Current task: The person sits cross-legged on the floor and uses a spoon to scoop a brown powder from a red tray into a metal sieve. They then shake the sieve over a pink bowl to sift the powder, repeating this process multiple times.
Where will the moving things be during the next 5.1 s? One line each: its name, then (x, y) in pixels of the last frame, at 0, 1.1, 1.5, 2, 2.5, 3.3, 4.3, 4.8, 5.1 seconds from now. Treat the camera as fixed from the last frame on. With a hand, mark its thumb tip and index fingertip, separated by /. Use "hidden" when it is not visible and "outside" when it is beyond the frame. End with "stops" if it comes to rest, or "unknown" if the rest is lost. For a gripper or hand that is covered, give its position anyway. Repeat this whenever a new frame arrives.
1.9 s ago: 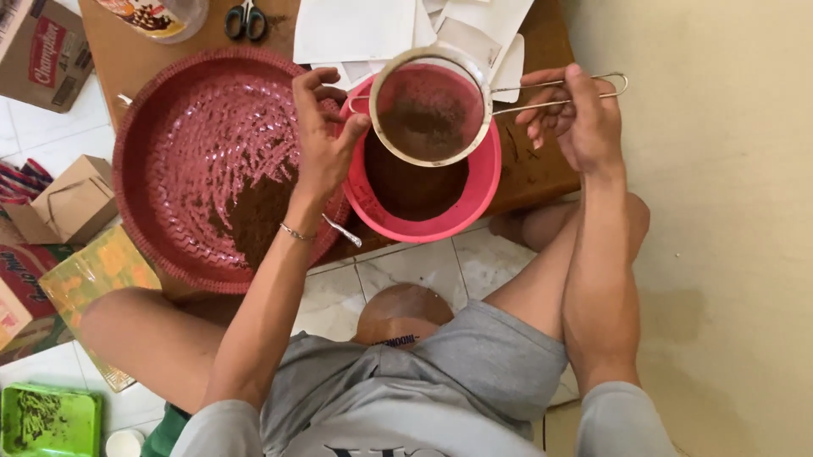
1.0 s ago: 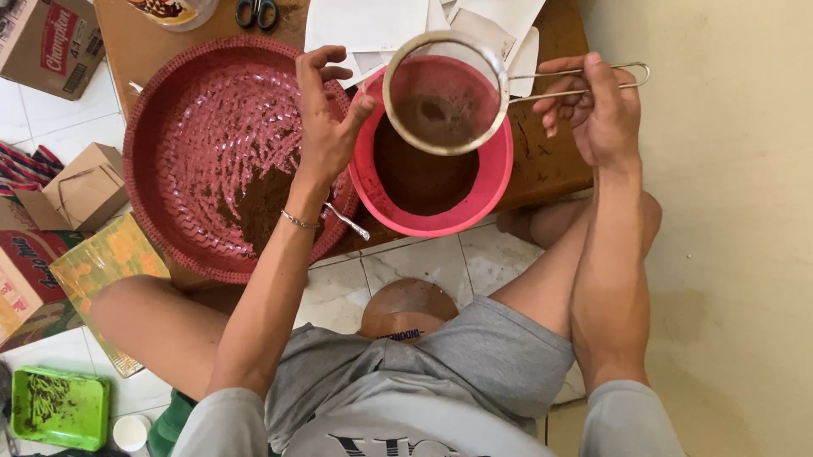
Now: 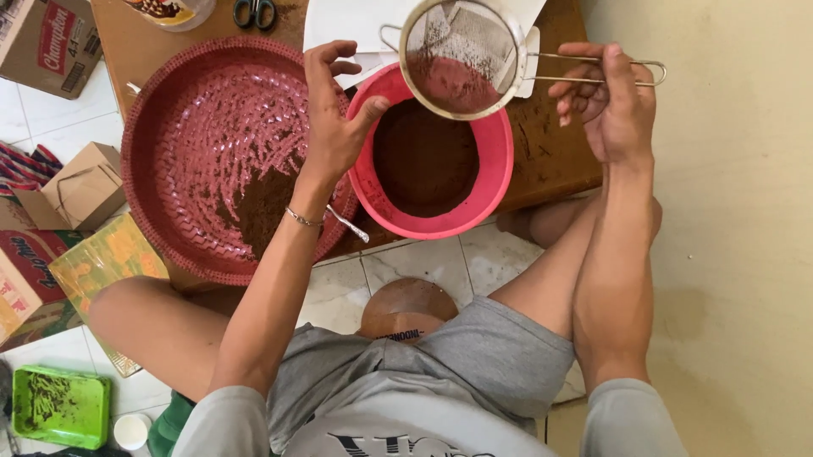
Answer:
metal sieve with wire handle: (462, 58) (456, 78) (455, 94) (475, 41) (282, 121) (156, 131) (167, 138) (202, 146) (206, 162)
metal spoon: (339, 217) (339, 217) (339, 217) (339, 217) (342, 214) (345, 211) (341, 210) (296, 163) (271, 151)
left hand: (393, 98)/(353, 42) (393, 97)/(355, 41) (385, 95)/(349, 40) (367, 89)/(340, 49) (298, 165)/(311, 163) (181, 164)/(202, 178) (180, 168)/(209, 190) (203, 190)/(217, 215) (200, 207)/(205, 233)
right hand: (616, 46)/(568, 46) (616, 53)/(562, 57) (602, 57)/(558, 64) (617, 52)/(576, 33) (326, 244)/(339, 187) (345, 248)/(379, 231) (335, 242)/(357, 254) (287, 214)/(298, 238) (272, 194)/(260, 168)

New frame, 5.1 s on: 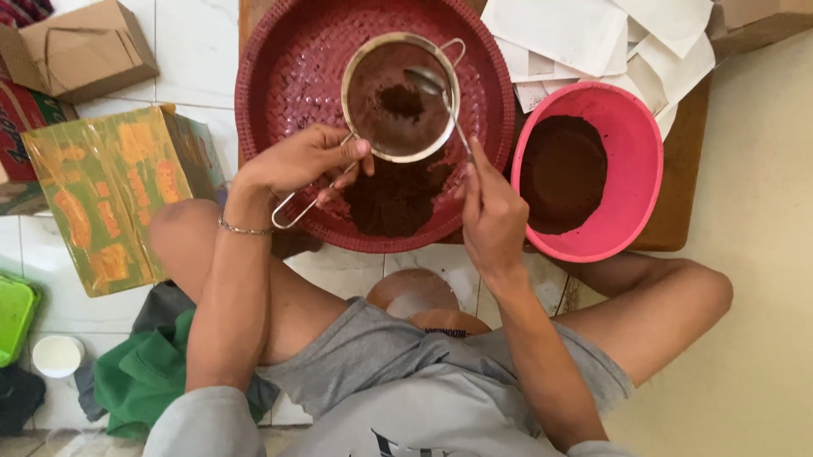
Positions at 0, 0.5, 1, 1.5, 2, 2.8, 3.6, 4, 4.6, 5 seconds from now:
metal sieve with wire handle: (400, 98) (371, 72) (354, 63) (358, 69) (386, 101) (379, 96) (297, 43) (287, 23) (287, 25) (318, 33)
metal spoon: (451, 114) (463, 130) (409, 165) (462, 148) (427, 122) (422, 120) (392, 87) (373, 183) (364, 190) (321, 133)
left hand: (367, 142)/(352, 169) (326, 111)/(338, 151) (318, 98)/(335, 141) (331, 106)/(325, 145) (351, 132)/(332, 168) (342, 128)/(333, 165) (246, 75)/(283, 125) (242, 65)/(278, 114) (249, 67)/(271, 116) (276, 75)/(293, 111)
right hand: (473, 166)/(470, 134) (471, 184)/(475, 156) (441, 198)/(426, 193) (496, 200)/(472, 183) (457, 169)/(440, 140) (457, 173)/(438, 151) (414, 126)/(406, 94) (423, 208)/(396, 182) (410, 197)/(387, 187) (351, 157)/(329, 140)

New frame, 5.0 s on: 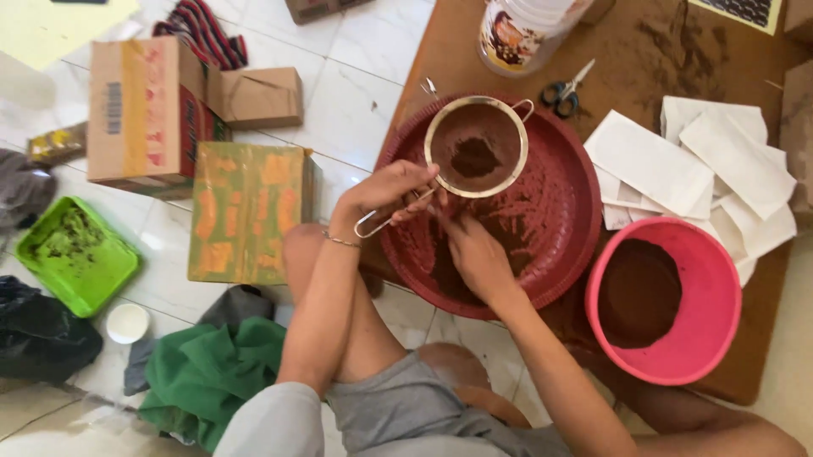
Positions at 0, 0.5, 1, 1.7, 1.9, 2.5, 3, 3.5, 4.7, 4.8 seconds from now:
metal sieve with wire handle: (476, 147) (480, 159) (477, 149) (477, 155) (477, 155) (479, 157) (480, 159) (485, 165) (488, 173) (486, 173)
metal spoon: (432, 211) (509, 215) (513, 238) (521, 229) (516, 196) (496, 210) (544, 233) (536, 271) (532, 307) (530, 307)
left hand: (434, 166)/(433, 193) (438, 176)/(437, 203) (438, 165)/(429, 194) (442, 171)/(443, 207) (443, 169)/(444, 205) (445, 171)/(445, 205) (446, 173)/(446, 206) (453, 180)/(449, 213) (455, 187)/(452, 220) (455, 188)/(452, 220)
right hand: (454, 238)/(438, 218) (522, 238)/(516, 218) (543, 266)/(529, 248) (538, 257)/(533, 236) (521, 217)/(524, 198) (507, 228)/(504, 208) (563, 273)/(560, 247) (546, 323)/(548, 287) (524, 372)/(537, 335) (527, 370)/(536, 335)

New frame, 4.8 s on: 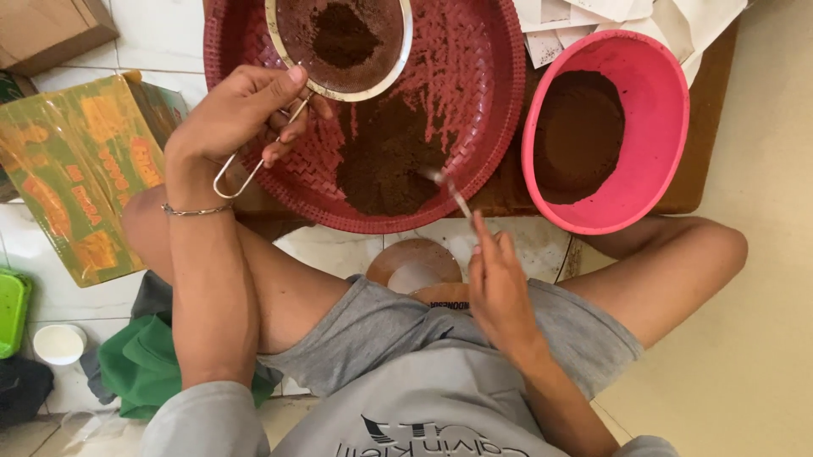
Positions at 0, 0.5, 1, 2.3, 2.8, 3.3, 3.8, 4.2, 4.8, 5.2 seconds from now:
metal sieve with wire handle: (339, 33) (346, 29) (362, 38) (600, 120) (617, 122) (616, 130) (629, 121) (635, 114) (639, 111) (649, 114)
metal spoon: (452, 192) (451, 183) (448, 159) (472, 186) stops
left hand: (303, 73)/(327, 118) (307, 74)/(329, 120) (329, 91)/(309, 127) (469, 165)/(462, 130) (529, 98)/(545, 98) (520, 66)/(541, 89) (532, 49)/(550, 72) (536, 34)/(558, 61) (538, 33)/(559, 57) (554, 31)/(569, 61)
right hand: (475, 252)/(475, 212) (471, 238)/(467, 202) (474, 207)/(481, 181) (675, 93)/(652, 149) (672, 105)/(652, 147) (718, 146)/(679, 81) (729, 160)/(712, 61) (731, 159)/(723, 53) (722, 164)/(725, 47) (730, 166)/(733, 47)

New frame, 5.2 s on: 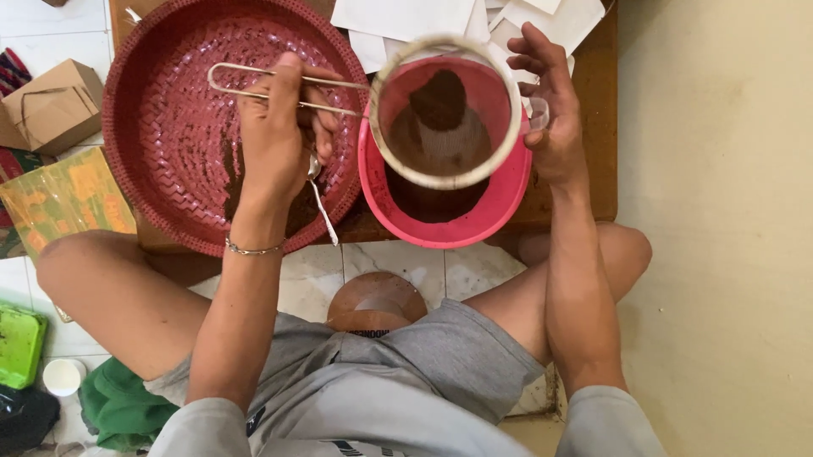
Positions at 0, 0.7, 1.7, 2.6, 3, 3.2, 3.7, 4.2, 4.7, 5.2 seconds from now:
metal sieve with wire handle: (445, 112) (451, 101) (472, 90) (484, 105) (478, 110) (475, 112) (464, 80) (479, 100) (492, 108) (500, 87)
left hand: (292, 60)/(338, 81) (290, 38)/(339, 60) (305, 38)/(355, 57) (321, 35)/(370, 58) (321, 40)/(366, 62) (320, 43)/(366, 65) (298, 35)/(343, 51) (315, 32)/(367, 60) (332, 36)/(378, 62) (330, 27)/(382, 50)
right hand: (529, 148)/(521, 33) (543, 149)/(530, 32) (560, 144)/(553, 28) (567, 154)/(558, 29) (569, 152)/(555, 30) (567, 152)/(553, 29) (561, 148)/(551, 26) (562, 147)/(560, 27) (572, 152)/(568, 28) (592, 144)/(580, 30)

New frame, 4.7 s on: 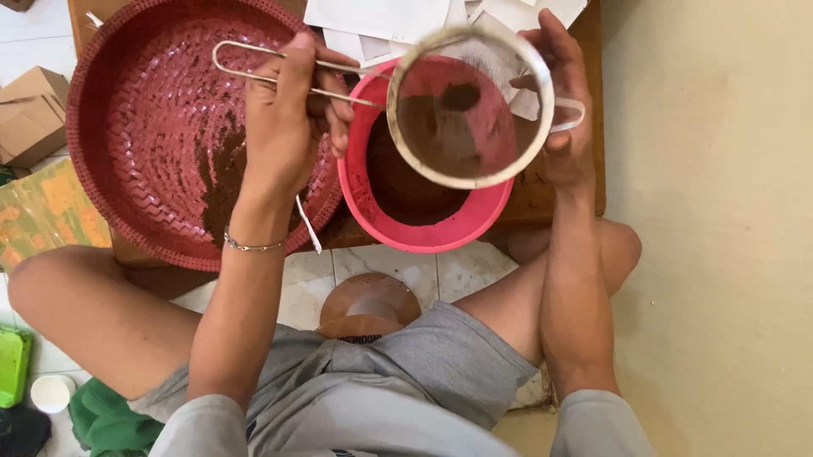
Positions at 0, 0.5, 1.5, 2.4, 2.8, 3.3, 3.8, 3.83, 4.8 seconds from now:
metal sieve with wire handle: (470, 108) (477, 85) (408, 93) (384, 114) (379, 115) (393, 132) (392, 114) (394, 112) (409, 108)
left hand: (299, 40)/(350, 64) (295, 30)/(353, 52) (224, 53)/(285, 64) (202, 61)/(260, 80) (195, 48)/(258, 71) (229, 43)/(283, 74) (241, 47)/(291, 69) (240, 48)/(290, 69) (250, 51)/(300, 69)
right hand: (553, 150)/(545, 21) (573, 141)/(557, 23) (511, 162)/(489, 33) (474, 171)/(465, 47) (490, 166)/(472, 44) (494, 137)/(476, 40) (484, 142)/(475, 42) (482, 144)/(475, 43) (481, 152)/(483, 41)

